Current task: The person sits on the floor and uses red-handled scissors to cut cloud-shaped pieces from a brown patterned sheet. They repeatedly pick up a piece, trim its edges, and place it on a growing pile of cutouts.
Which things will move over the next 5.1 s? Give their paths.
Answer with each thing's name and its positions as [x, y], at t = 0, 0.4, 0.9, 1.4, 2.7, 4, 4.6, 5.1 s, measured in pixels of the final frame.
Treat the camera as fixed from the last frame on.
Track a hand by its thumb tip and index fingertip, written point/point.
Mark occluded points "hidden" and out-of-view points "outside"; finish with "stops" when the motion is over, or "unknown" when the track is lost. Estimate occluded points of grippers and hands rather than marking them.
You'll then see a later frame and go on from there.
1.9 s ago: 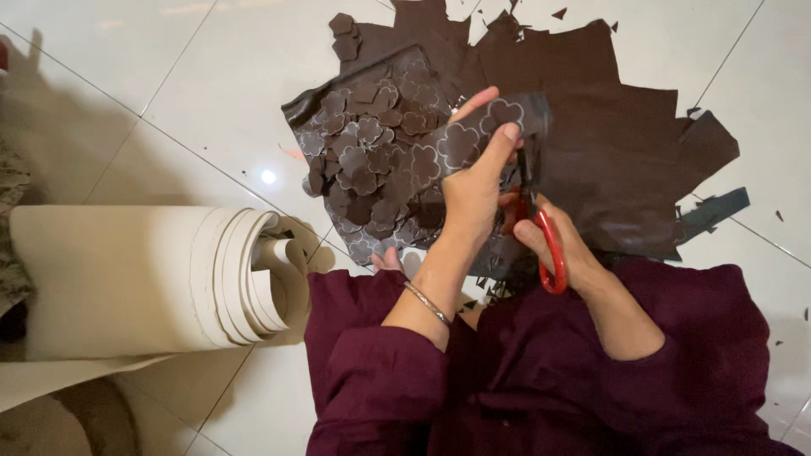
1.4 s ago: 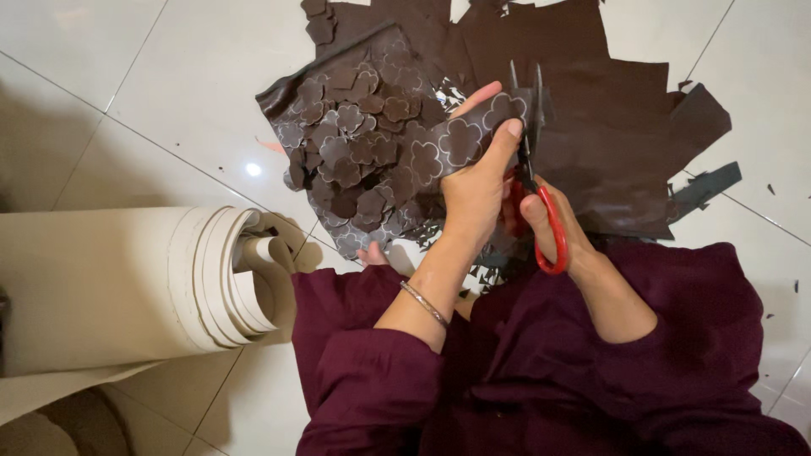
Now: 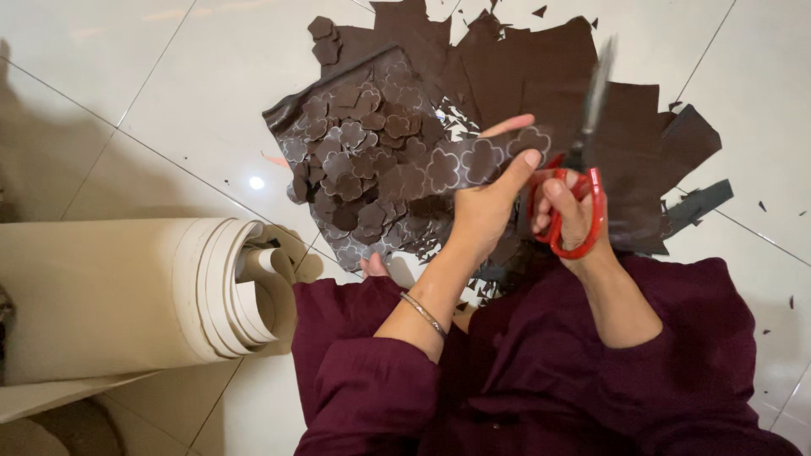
red-handled scissors: [577, 162] [625, 153] [611, 150] outside [524, 197] [526, 195] stops
brown strip with flower outlines: [471, 163] [500, 158] [473, 148] [435, 144] [454, 143] [453, 147] [458, 148] [438, 155]
left hand: [534, 155]/[527, 119] [532, 163]/[545, 134] [518, 143]/[520, 111] [485, 130]/[477, 99] [505, 132]/[496, 99] [505, 131]/[496, 101] [514, 136]/[512, 106] [510, 135]/[505, 107]
right hand: [552, 179]/[544, 193] [572, 172]/[576, 188] [572, 166]/[566, 167] outside/[760, 145] [545, 223]/[497, 221] [552, 221]/[524, 231] [558, 212]/[528, 234] [559, 206]/[533, 236]

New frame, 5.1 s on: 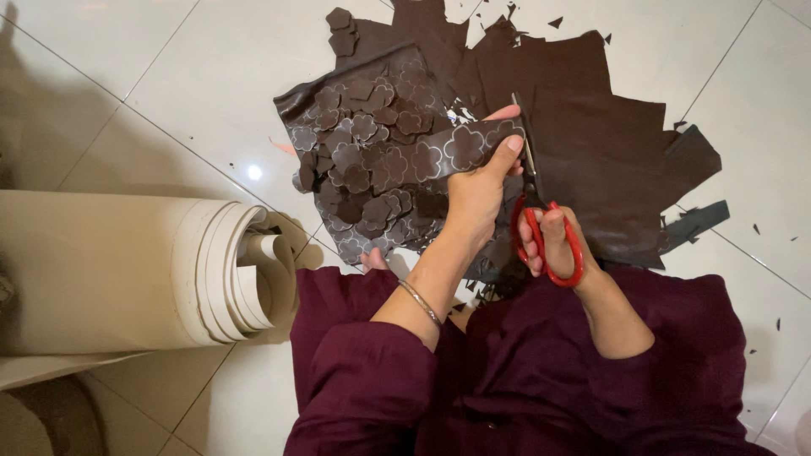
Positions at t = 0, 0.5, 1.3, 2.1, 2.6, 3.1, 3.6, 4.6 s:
red-handled scissors: [532, 198] [538, 195] [615, 162] [584, 167] [522, 198] stops
brown strip with flower outlines: [446, 153] [451, 153] [495, 157] [447, 133] [450, 143] [461, 147] stops
left hand: [519, 139]/[516, 112] [526, 146]/[525, 118] [558, 171]/[567, 150] [497, 123]/[498, 90] [500, 125]/[497, 94] [512, 136]/[511, 106] [510, 137]/[507, 109] [507, 139]/[503, 110]
right hand: [562, 213]/[532, 242] [586, 216]/[530, 236] [566, 183]/[574, 187] [569, 179]/[542, 179] [540, 224]/[498, 213] [553, 228]/[506, 228] [554, 229]/[511, 233] [554, 224]/[522, 240]

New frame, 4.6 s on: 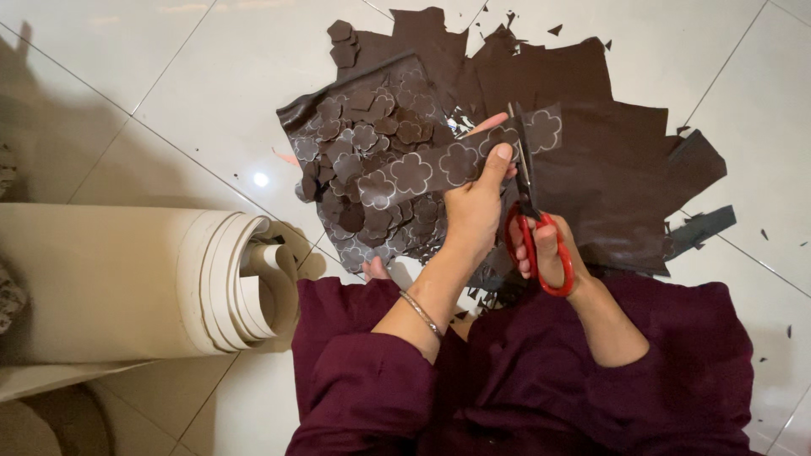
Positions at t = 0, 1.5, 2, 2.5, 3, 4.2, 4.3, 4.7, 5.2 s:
red-handled scissors: [527, 206] [587, 166] [529, 197] [533, 204] [535, 207] [584, 175] [596, 168] [621, 170] [614, 170]
brown strip with flower outlines: [459, 162] [475, 142] [471, 140] [482, 153] [481, 156] [479, 165] [494, 173] [516, 175] [514, 164]
left hand: [507, 147]/[503, 119] [508, 136]/[520, 108] [504, 132]/[510, 98] [516, 147]/[517, 109] [514, 147]/[510, 107] [536, 162]/[537, 123] [548, 175]/[559, 145] [539, 179]/[557, 162] [526, 169]/[540, 151]
right hand: [555, 232]/[525, 247] [574, 177]/[547, 176] [549, 224]/[496, 213] [562, 234]/[502, 228] [566, 233]/[527, 244] [566, 196]/[542, 200] [556, 194]/[551, 192] [573, 192]/[582, 191] [579, 186]/[576, 186]

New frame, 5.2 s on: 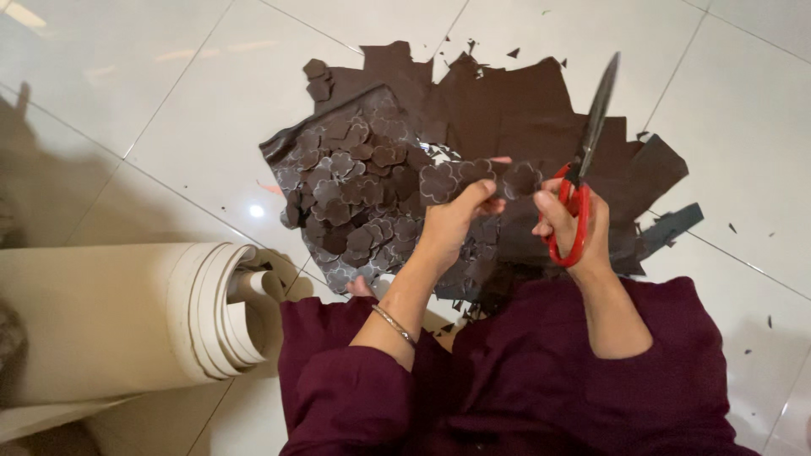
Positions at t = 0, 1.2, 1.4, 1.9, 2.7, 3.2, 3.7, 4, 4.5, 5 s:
red-handled scissors: [575, 176] [501, 217] [499, 217] [500, 215] [586, 175] [525, 195] [502, 211] [500, 209] [504, 209] [509, 209]
brown strip with flower outlines: [479, 177] [454, 163] [453, 165] [441, 172] [505, 181] [462, 143] [460, 140] [474, 151] stops
left hand: [490, 182]/[503, 163] [480, 164]/[466, 125] [479, 164]/[464, 127] [477, 163]/[463, 127] [501, 182]/[518, 165] [464, 153]/[458, 123] [459, 152]/[452, 135] [481, 162]/[473, 144] [484, 164]/[470, 140] [485, 163]/[469, 137]
right hand: [545, 194]/[543, 194] [519, 244]/[497, 252] [517, 243]/[501, 250] [518, 235]/[506, 255] [541, 198]/[548, 198] [520, 213]/[495, 206] [514, 240]/[478, 221] [515, 244]/[475, 225] [529, 240]/[489, 235] [532, 241]/[505, 241]

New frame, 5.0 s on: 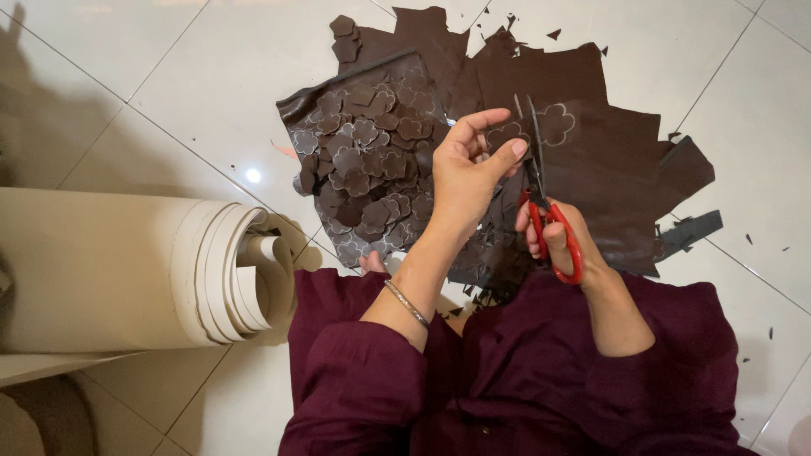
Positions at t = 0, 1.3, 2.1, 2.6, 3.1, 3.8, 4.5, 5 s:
red-handled scissors: [539, 196] [553, 191] [574, 172] [574, 171] [571, 171] [562, 173] [561, 171] [586, 165]
brown strip with flower outlines: [520, 133] [481, 137] [485, 173] [504, 190] [518, 188] stops
small brown flower cutout: hidden hidden hidden hidden hidden [452, 160] [496, 174] [525, 220]
left hand: [522, 144]/[507, 116] [505, 140]/[500, 112] [479, 204]/[488, 181] [478, 212]/[481, 183] [471, 224]/[453, 176] [458, 188]/[455, 177] [506, 182]/[503, 149] [574, 231]/[613, 185]
right hand: [563, 231]/[526, 229] [574, 213]/[540, 230] [571, 176]/[549, 207] [567, 175]/[548, 206] [562, 175]/[546, 206] [551, 179]/[540, 207] [544, 182]/[535, 199] [549, 194]/[556, 190]

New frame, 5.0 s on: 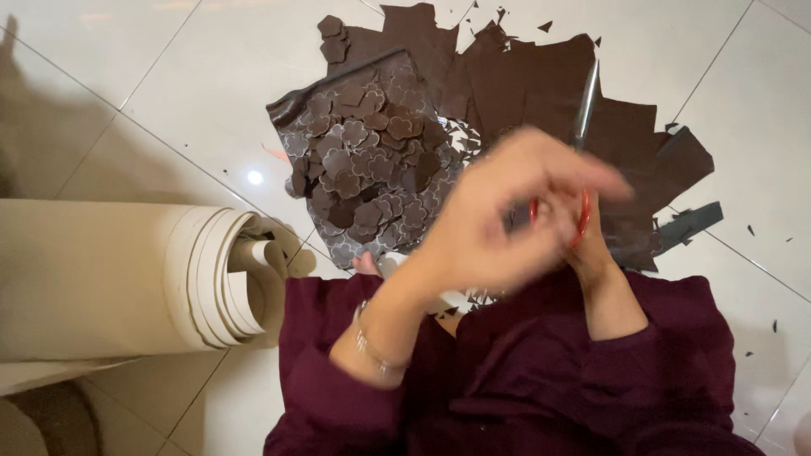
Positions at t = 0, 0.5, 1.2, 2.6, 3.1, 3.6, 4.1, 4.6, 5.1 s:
red-handled scissors: [578, 158] [564, 162] [532, 182] [512, 201] [514, 198] stops
small brown flower cutout: [518, 215] [503, 188] [479, 153] [485, 152] [484, 149] [479, 145] [487, 148] [491, 149] [494, 147]
right hand: [542, 189]/[549, 184] [531, 188]/[539, 195] [527, 197]/[496, 198] [534, 230]/[501, 233] [544, 228]/[510, 234] [550, 220]/[524, 234] [538, 231]/[493, 209] [543, 231]/[497, 219] [546, 229]/[512, 228]

